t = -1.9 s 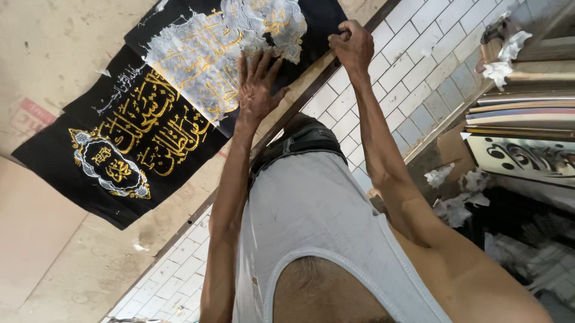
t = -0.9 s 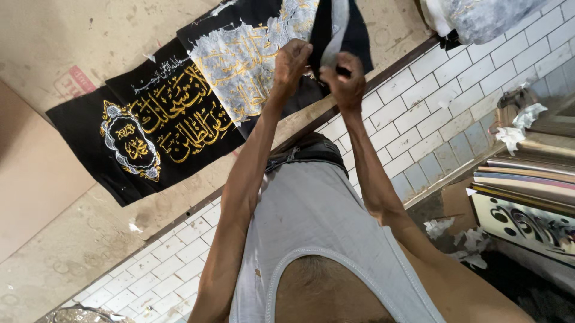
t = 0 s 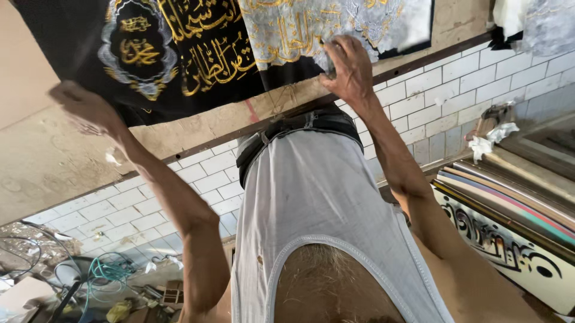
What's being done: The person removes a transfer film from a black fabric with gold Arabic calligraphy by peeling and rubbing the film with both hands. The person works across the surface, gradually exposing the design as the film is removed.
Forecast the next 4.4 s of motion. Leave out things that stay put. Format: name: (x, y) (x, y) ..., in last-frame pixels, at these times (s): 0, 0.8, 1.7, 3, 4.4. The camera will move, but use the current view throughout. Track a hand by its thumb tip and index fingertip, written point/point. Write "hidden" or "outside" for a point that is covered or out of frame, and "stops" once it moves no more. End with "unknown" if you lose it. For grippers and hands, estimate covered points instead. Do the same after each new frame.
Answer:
black fabric with gold calligraphy: (162, 49) (136, 49) stops
small scrap of white transfer film: (329, 65) (322, 69) (320, 65) (332, 58) (427, 98)
left hand: (55, 82)/(61, 84) (300, 59)/(308, 35) (313, 74)/(319, 38) (334, 60)/(334, 14) (330, 57)/(323, 6)
right hand: (324, 72)/(328, 45) (319, 68)/(326, 56) (326, 56)/(328, 58) (336, 60)/(337, 59) (420, 99)/(424, 92)

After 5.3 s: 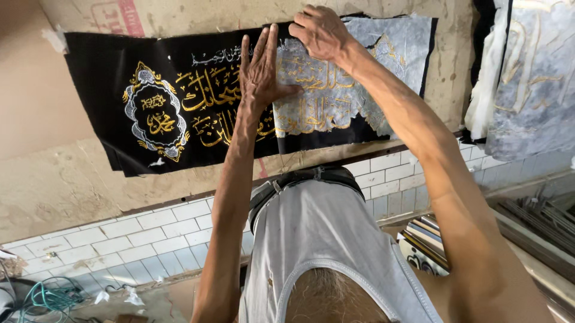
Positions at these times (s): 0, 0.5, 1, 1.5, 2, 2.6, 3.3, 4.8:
large strip of white transfer film: (395, 34) (381, 37) (398, 36) (392, 42) (415, 33) (412, 51) (392, 111) (445, 204)
left hand: (300, 97)/(272, 29) (302, 97)/(276, 34) (343, 82)/(338, 41) (347, 89)/(344, 39) (364, 87)/(363, 35) (382, 94)/(400, 44) (387, 68)/(403, 59) (381, 112)/(396, 96)
right hand: (298, 22)/(297, 31) (379, 63)/(378, 67) (348, 51)/(356, 56) (369, 54)/(393, 53) (399, 37)/(405, 49) (409, 62)/(414, 54) (379, 81)/(400, 71) (416, 197)/(421, 195)

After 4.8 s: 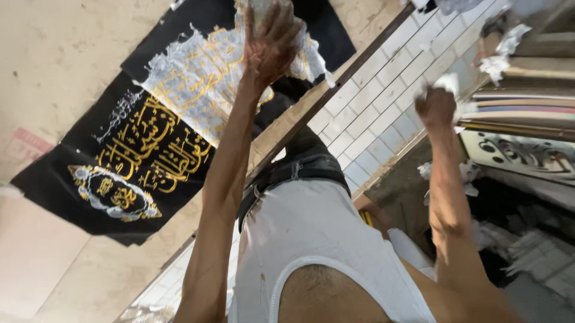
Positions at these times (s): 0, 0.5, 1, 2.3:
left hand: (303, 41)/(304, 15) (303, 41)/(304, 11) (318, 27)/outside (302, 45)/(301, 45)
right hand: (414, 96)/(419, 90) (311, 51)/(315, 46) (303, 103)/(305, 107) (321, 43)/(323, 39)

